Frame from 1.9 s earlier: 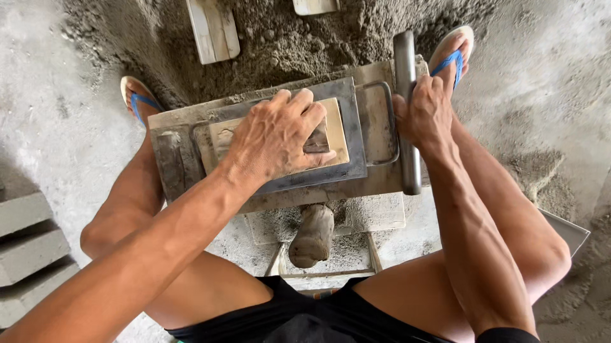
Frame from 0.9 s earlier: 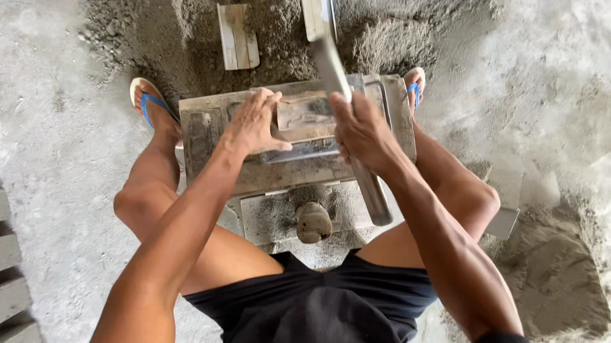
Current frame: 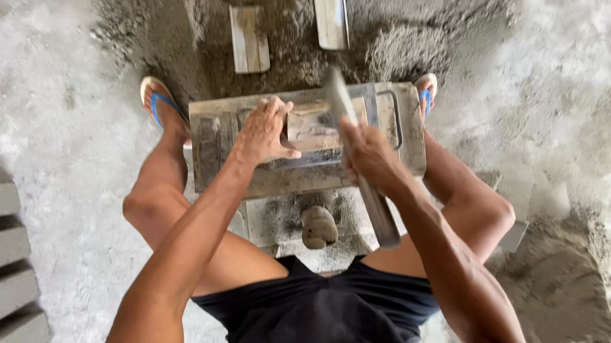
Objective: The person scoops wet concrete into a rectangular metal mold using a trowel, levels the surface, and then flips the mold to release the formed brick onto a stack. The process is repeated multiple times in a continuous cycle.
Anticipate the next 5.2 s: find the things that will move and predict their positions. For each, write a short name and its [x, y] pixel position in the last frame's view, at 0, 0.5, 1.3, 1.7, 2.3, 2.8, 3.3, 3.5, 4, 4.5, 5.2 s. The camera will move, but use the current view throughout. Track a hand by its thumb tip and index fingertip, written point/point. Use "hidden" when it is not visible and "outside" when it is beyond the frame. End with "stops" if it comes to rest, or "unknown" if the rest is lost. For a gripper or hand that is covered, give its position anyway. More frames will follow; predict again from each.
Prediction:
steel pipe: [361, 157] [351, 135] [341, 163] [405, 148] [387, 115] stops
light wooden press block with handle: [311, 126] [317, 130] [318, 129] [323, 128] [298, 125] [87, 278] [154, 287] hidden hidden hidden hidden
flat metal trowel: [514, 235] [514, 235] [514, 235] [514, 235] [514, 235] [514, 235] [514, 235] [514, 235] [514, 235] [507, 242] [455, 253]
left hand: [295, 166]/[291, 113] [298, 165]/[293, 110] [294, 163]/[291, 110] [336, 151]/[328, 120] [308, 142]/[301, 111] [114, 261]/[94, 261] [146, 223]/[139, 220] [152, 140]/[139, 121] [356, 144]/[337, 116] [568, 199]/[535, 198] [566, 246]/[535, 233]
right hand: [349, 129]/[343, 144] [340, 127]/[341, 144] [333, 136]/[332, 159] [403, 121]/[401, 139] [330, 118]/[329, 103] [94, 265]/[91, 244] [88, 260]/[79, 242] [234, 162]/[231, 144] [371, 146]/[359, 139] [505, 223]/[501, 229] [465, 250]/[461, 251]

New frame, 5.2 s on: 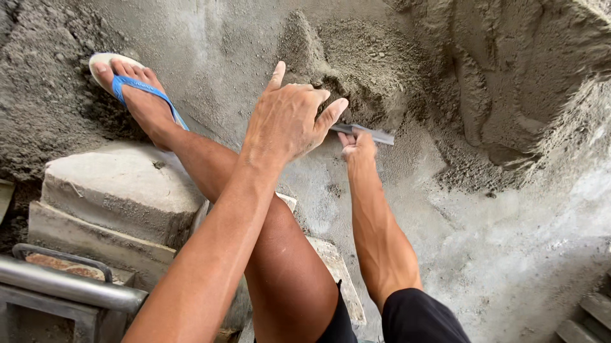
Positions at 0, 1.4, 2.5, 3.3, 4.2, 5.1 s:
flat metal trowel: [363, 133] outside outside outside outside [3, 327]
left hand: [347, 109]/[321, 116] outside outside outside outside outside
right hand: [354, 138]/[355, 137] outside outside outside outside [7, 337]/[1, 317]

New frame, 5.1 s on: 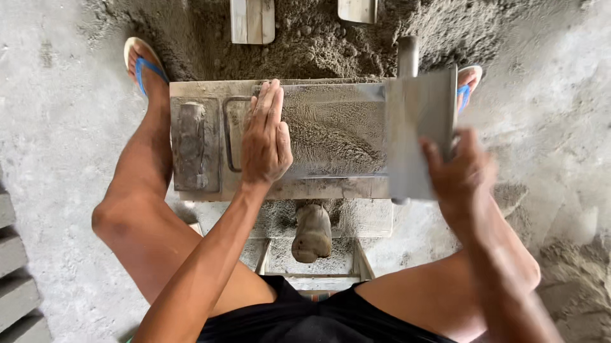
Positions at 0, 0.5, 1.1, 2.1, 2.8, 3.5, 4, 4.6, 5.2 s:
steel pipe: [408, 59] [408, 59] [408, 59] [408, 59] [408, 59] [407, 131] [403, 127] [417, 189] [353, 186]
dark cement-coated press plate with handle: [196, 145] [196, 145] [196, 145] [196, 145] [205, 135] [333, 138] [332, 139] [328, 141] [316, 141]
flat metal trowel: [421, 133] [289, 146] [574, 185] [534, 284] stops
left hand: [282, 127]/[281, 93] [228, 148]/[228, 106] [514, 166]/[507, 162] [478, 170]/[490, 148] [218, 138]/[187, 150] [364, 169]/[348, 133] [367, 168]/[354, 134] [371, 163]/[358, 117] [313, 186]/[302, 120]
right hand: [415, 139]/[444, 138] [295, 158]/[323, 137] [583, 212]/outside [508, 189]/[517, 173] [288, 166]/[280, 153] [434, 154]/[427, 156] [433, 156]/[427, 153] [445, 176]/[445, 159] [343, 166]/[341, 182]

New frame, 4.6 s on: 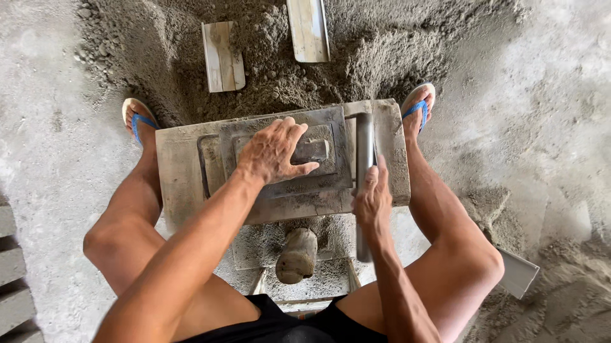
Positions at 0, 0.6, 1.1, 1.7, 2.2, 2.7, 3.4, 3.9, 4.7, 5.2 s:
steel pipe: [365, 186] [296, 193] [294, 153] [293, 181] [299, 190] [291, 182] [389, 167] [381, 144] stops
dark cement-coated press plate with handle: [286, 154] [261, 166] [265, 159] [279, 158] [282, 153] [283, 154] [288, 154] [288, 154] [280, 112] [302, 275]
rectangular metal mold with handles: [286, 155] [286, 155] [286, 155] [286, 155] [286, 155] [286, 155] [289, 153] [292, 155] [278, 111] [301, 267]
left hand: [317, 166]/[302, 129] [271, 193]/[254, 137] [270, 192]/[253, 137] [266, 190]/[253, 140] [268, 190]/[253, 138] [265, 187]/[250, 140] [207, 130]/[206, 133] [211, 129]/[215, 142] [203, 93]/[205, 112] [229, 227]/[233, 241]
right hand: [372, 167]/[379, 154] [277, 166]/[286, 182] [269, 168]/[287, 173] [275, 168]/[284, 189] [279, 175]/[291, 193] [272, 174]/[283, 190] [376, 150]/[381, 174] [379, 133]/[380, 125] [347, 69]/[344, 80] [383, 239]/[378, 241]

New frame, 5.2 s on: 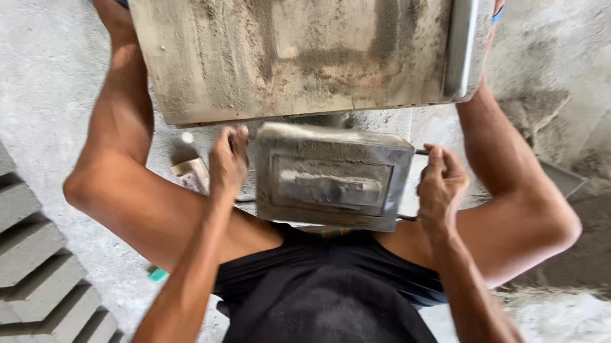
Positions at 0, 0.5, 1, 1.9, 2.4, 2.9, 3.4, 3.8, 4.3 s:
dark cement-coated press plate with handle: [329, 186] [329, 194] [329, 194] [300, 168] [161, 40] [158, 48] stops
rectangular metal mold with handles: [331, 178] [324, 145] [323, 134] stops
fresh concrete brick: hidden [328, 175] [328, 175] [328, 175] [328, 175] [328, 175] [326, 173] [312, 154] hidden
left hand: [238, 125]/[243, 143] [253, 125]/[260, 130] [258, 143]/[261, 154] [321, 193]/[296, 151] [166, 24]/[132, 30] [205, 90]/[214, 111] [246, 152]/[269, 150] [218, 128]/[259, 123] unknown
right hand: [438, 148]/[428, 150] [399, 124]/[386, 137] [425, 158]/[412, 147] [359, 208]/[349, 180] [241, 96]/[205, 88] [327, 101]/[310, 84] [403, 154]/[376, 156] [376, 128]/[364, 139] unknown

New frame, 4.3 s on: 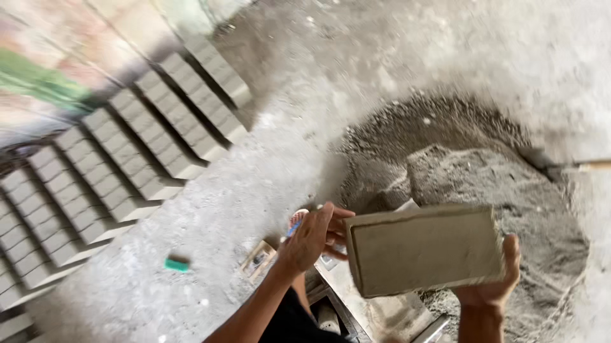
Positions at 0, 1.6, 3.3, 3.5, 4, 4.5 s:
fresh concrete brick: [425, 250] [212, 49] [251, 96] stops
black rectangular base plate: hidden hidden [273, 110] [266, 108] [226, 56] [175, 192]
left hand: [329, 208]/[357, 222] [215, 70]/[215, 70] [252, 118]/[249, 118] [270, 130]/[265, 129] [214, 85]/[204, 88] [254, 217]/[247, 226]
right hand: [506, 239]/[464, 220] [248, 52]/[248, 57] [272, 106]/[286, 111] [265, 101]/[272, 105] [218, 36]/[218, 36] [147, 169]/[124, 173]

